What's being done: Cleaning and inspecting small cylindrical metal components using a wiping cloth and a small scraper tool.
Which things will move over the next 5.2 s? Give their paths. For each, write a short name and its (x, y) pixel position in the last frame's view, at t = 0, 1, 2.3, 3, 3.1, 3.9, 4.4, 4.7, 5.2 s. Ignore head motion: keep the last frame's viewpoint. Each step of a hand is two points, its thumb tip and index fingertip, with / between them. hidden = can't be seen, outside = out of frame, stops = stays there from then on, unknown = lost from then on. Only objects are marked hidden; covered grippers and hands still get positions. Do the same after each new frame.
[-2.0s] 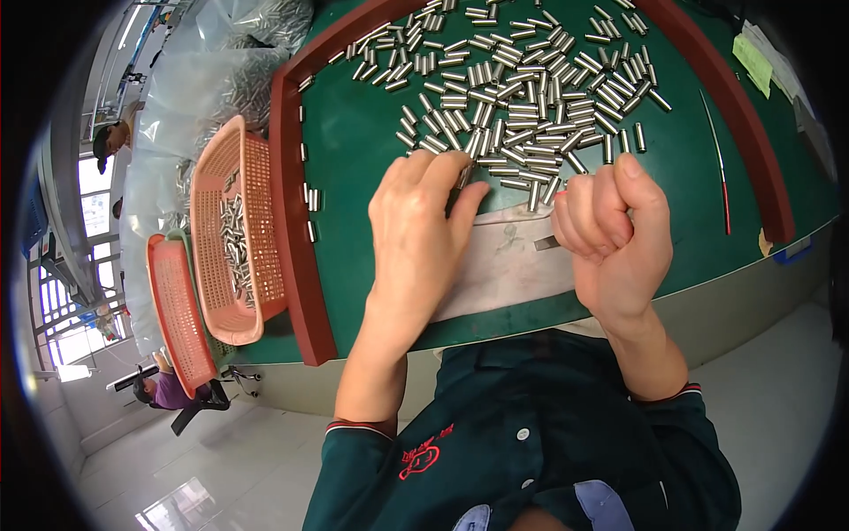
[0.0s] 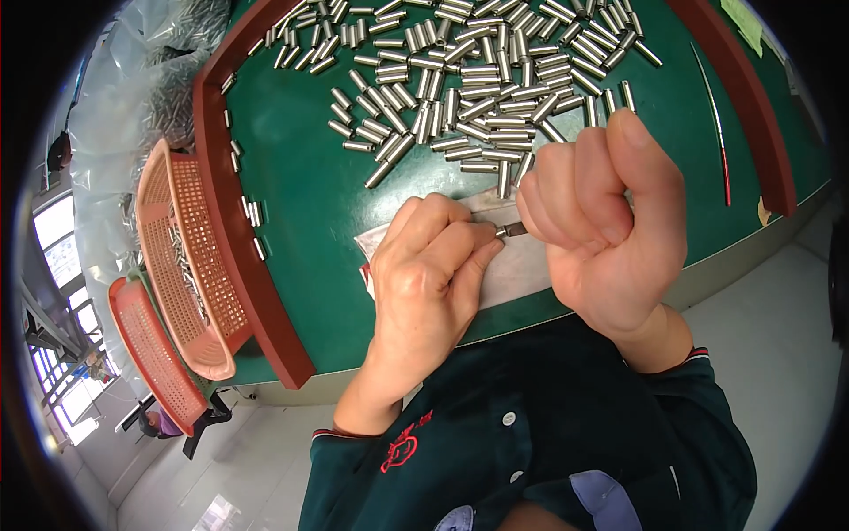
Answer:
small flat metal scraper tool: (515, 230) (566, 258) (580, 249) (548, 247) (543, 247) (525, 241) (507, 235) (528, 245) (564, 239)
small metal cylinder: (499, 234) (499, 215) hidden hidden hidden hidden hidden hidden hidden
left hand: (485, 246)/(483, 234) (490, 228)/(481, 225) (488, 206)/(496, 197) (493, 247)/(480, 248) (494, 247)/(482, 248) (496, 253)/(483, 251) (502, 257)/(489, 259) (498, 245)/(483, 252) (410, 223)/(415, 213)
right hand: (625, 110)/(618, 224) (662, 134)/(644, 231) (668, 151)/(653, 243) unknown

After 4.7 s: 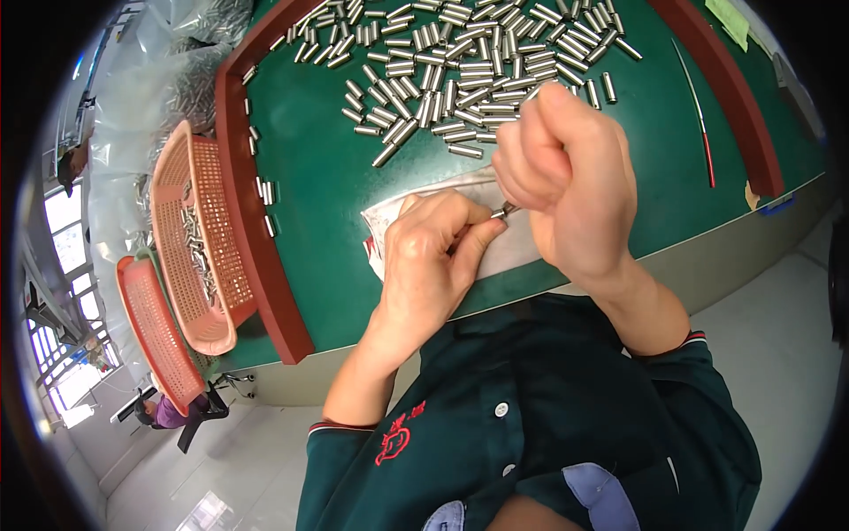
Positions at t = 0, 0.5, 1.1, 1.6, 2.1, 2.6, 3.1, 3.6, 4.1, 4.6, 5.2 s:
small flat metal scraper tool: (511, 207) (544, 204) (543, 199) (521, 195) (508, 201) (504, 200) (486, 190) (518, 219) (552, 230) (531, 215) (518, 217)
small metal cylinder: (464, 151) (464, 151) (480, 198) (483, 217) (491, 214) (491, 215) (492, 219) (498, 205) (370, 219) hidden hidden
small metal cylinder: (383, 155) (383, 155) (383, 155) (383, 155) (383, 155) (383, 155) (383, 155) (383, 155) (383, 155) (385, 152) (480, 229)
left hand: (492, 226)/(477, 231) (409, 194)/(414, 186) (466, 219)/(480, 208) (473, 231)/(473, 215) (473, 226)/(473, 214) (478, 228)/(476, 219) (477, 232)/(477, 220) (482, 214)/(478, 209) (342, 229)/(369, 203) (389, 162)/(366, 156) (485, 246)/(466, 235)
right hand: (553, 95)/(569, 186) (642, 108)/(639, 196) (636, 101)/(637, 189) (619, 93)/(618, 182) (599, 94)/(603, 184) (595, 93)/(594, 186) (578, 107)/(573, 212) (524, 99)/(542, 179) (659, 137)/(641, 218) (638, 117)/(631, 205) (627, 112)/(621, 206)

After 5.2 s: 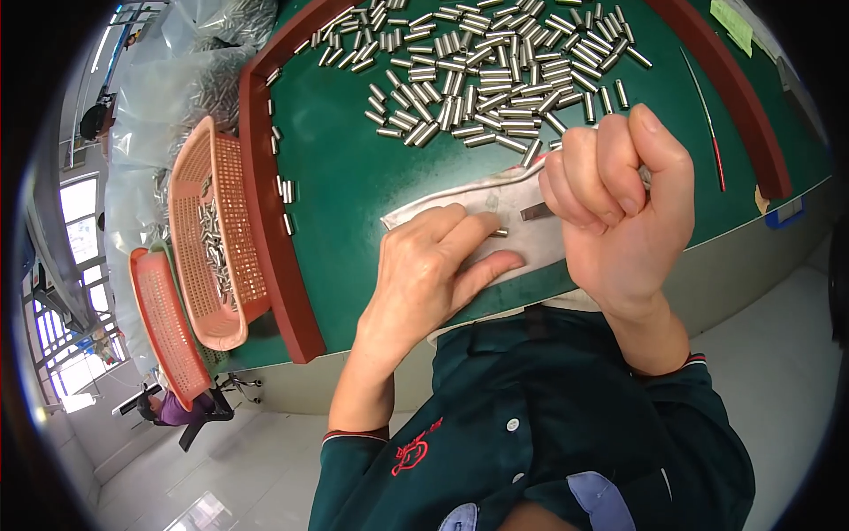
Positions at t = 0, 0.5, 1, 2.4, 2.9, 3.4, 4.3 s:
small flat metal scraper tool: (535, 212) (521, 208) hidden (484, 201) (481, 202) (480, 201) hidden
small metal cylinder: (496, 232) (472, 234) (486, 223) stops
left hand: (500, 249)/(483, 237) (475, 248)/(454, 229) (479, 233)/(466, 230) (482, 242)/(468, 236) (482, 242)/(468, 237) (484, 241)/(467, 239) (482, 235)/(467, 239)
right hand: (635, 110)/(634, 201) (617, 105)/(619, 193) unknown

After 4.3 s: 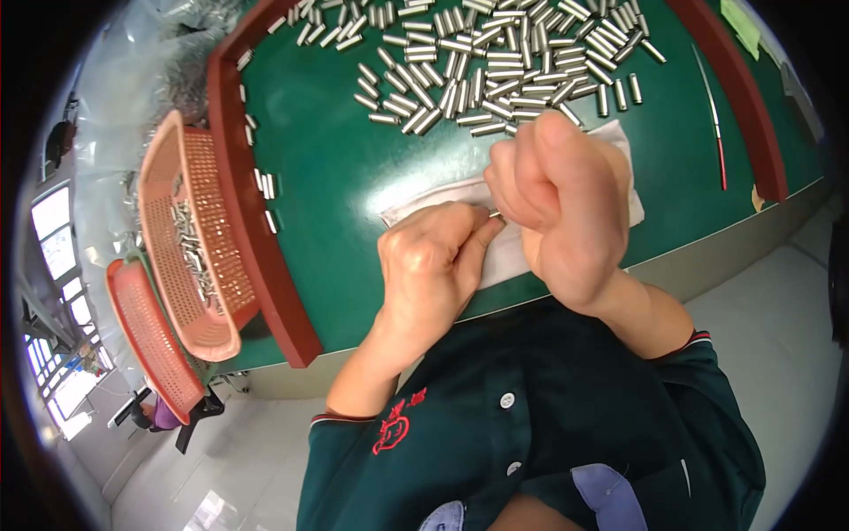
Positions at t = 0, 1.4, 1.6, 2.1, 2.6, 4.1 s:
small flat metal scraper tool: hidden (557, 212) (556, 210) (531, 216) (525, 211) (536, 210)
small metal cylinder: hidden (467, 176) (491, 215) (493, 215) (495, 218) (444, 203)
left hand: (486, 228)/(472, 233) (449, 186)/(438, 181) (481, 226)/(467, 222) (482, 227)/(470, 223) (482, 229)/(472, 225) (433, 212)/(442, 188)
right hand: (537, 121)/(558, 212) (640, 127)/(631, 209) (652, 117)/(641, 205) (610, 102)/(610, 196) (611, 103)/(611, 199) (633, 132)/(621, 214)

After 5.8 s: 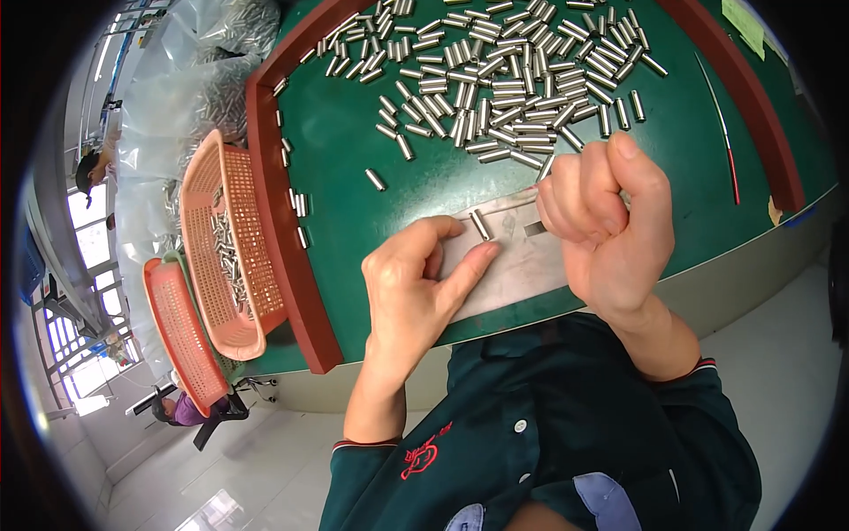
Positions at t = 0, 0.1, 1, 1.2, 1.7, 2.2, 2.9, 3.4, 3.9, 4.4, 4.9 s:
small flat metal scraper tool: (535, 228) (536, 230) (521, 231) (520, 231) (523, 231) (525, 231) (529, 236) (526, 234) (526, 236) (517, 233) (507, 231)
small metal cylinder: (480, 224) (481, 226) (508, 243) (507, 243) (507, 248) (510, 239) hidden hidden hidden hidden hidden
small metal cylinder: (375, 179) (375, 179) (375, 179) (375, 179) (375, 179) (375, 179) (375, 179) (350, 206) (504, 238) stops
left hand: (466, 246)/(452, 232) (467, 239)/(452, 231) (493, 256)/(484, 252) (492, 256)/(485, 253) (493, 263)/(488, 260) (496, 254)/(487, 253) (206, 293)/(191, 293) (353, 212)/(338, 222) (488, 247)/(480, 245) stops
right hand: (616, 134)/(616, 220) (619, 134)/(617, 221) (597, 122)/(605, 214) (592, 122)/(599, 214) (553, 174)/(566, 267) (600, 138)/(601, 224) (613, 145)/(617, 229) (613, 145)/(616, 224) (609, 134)/(611, 219) (587, 123)/(598, 216) (585, 123)/(593, 221)

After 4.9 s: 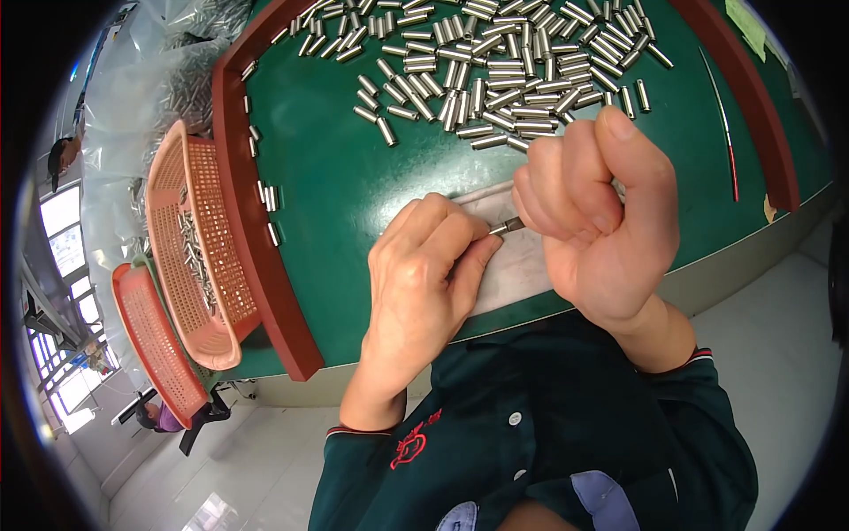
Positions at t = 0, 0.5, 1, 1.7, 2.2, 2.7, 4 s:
small flat metal scraper tool: (515, 224) (524, 217) (532, 211) (545, 230) (545, 224) (542, 232) hidden
small metal cylinder: (386, 131) (386, 131) (386, 131) (387, 130) (506, 231) stops
left hand: (483, 241)/(474, 239) (484, 249)/(473, 248) (477, 238)/(465, 236) (373, 140)/(369, 129) (487, 247)/(478, 243) (489, 246)/(476, 248) (493, 246)/(484, 249)
right hand: (607, 108)/(609, 216) (582, 128)/(587, 236) (644, 110)/(639, 210) (639, 138)/(633, 221) (641, 117)/(638, 211) (643, 121)/(638, 220) (589, 153)/(588, 247)

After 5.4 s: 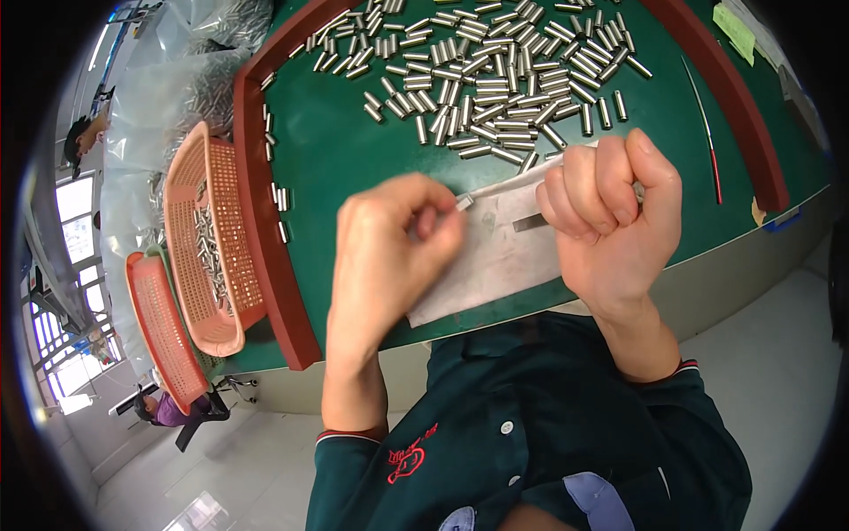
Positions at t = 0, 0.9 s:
small flat metal scraper tool: (529, 223) (501, 218)
small metal cylinder: (463, 203) (488, 232)
left hand: (445, 220)/(436, 213) (471, 244)/(464, 240)
right hand: (628, 135)/(626, 211) (575, 119)/(587, 202)

